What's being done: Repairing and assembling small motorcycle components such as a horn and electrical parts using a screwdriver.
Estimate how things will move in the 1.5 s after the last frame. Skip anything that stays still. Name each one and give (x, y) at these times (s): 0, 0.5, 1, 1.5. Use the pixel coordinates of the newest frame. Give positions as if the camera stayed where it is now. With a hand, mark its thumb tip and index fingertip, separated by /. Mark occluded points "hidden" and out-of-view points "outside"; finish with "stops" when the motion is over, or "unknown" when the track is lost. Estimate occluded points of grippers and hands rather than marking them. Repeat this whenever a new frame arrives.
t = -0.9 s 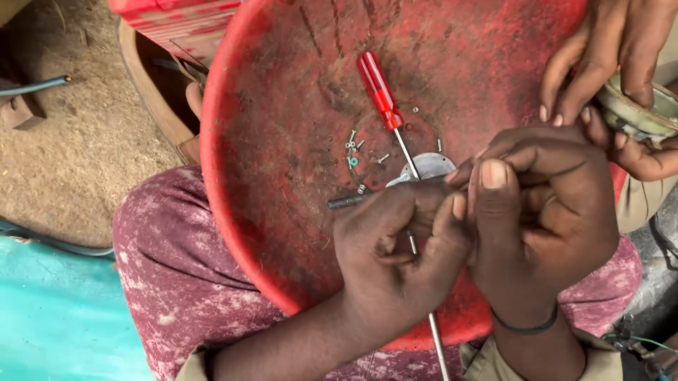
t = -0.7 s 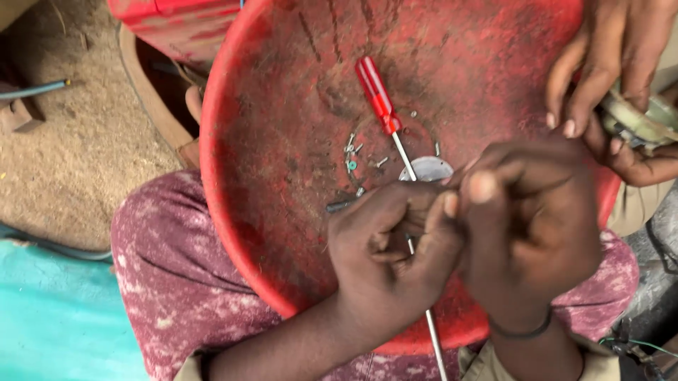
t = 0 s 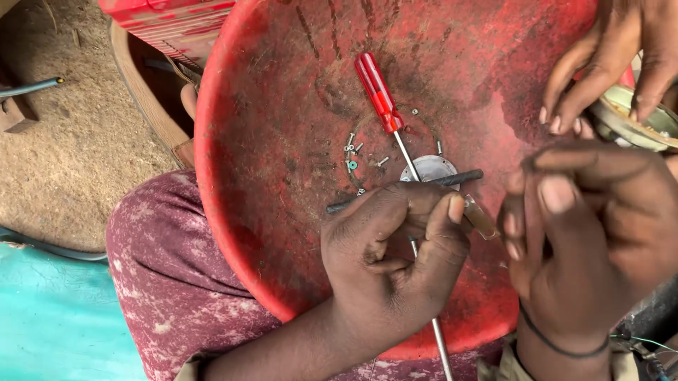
small flat metal contact strip: (479, 217) (486, 210) (497, 192) (493, 185)
left hand: (459, 200)/(452, 223) (461, 205)/(462, 206) (473, 200)/(490, 183) (478, 198)/(486, 178)
right hand: (567, 176)/(564, 178) (505, 227)/(527, 203) (499, 192)/(520, 185) (554, 181)/(550, 187)

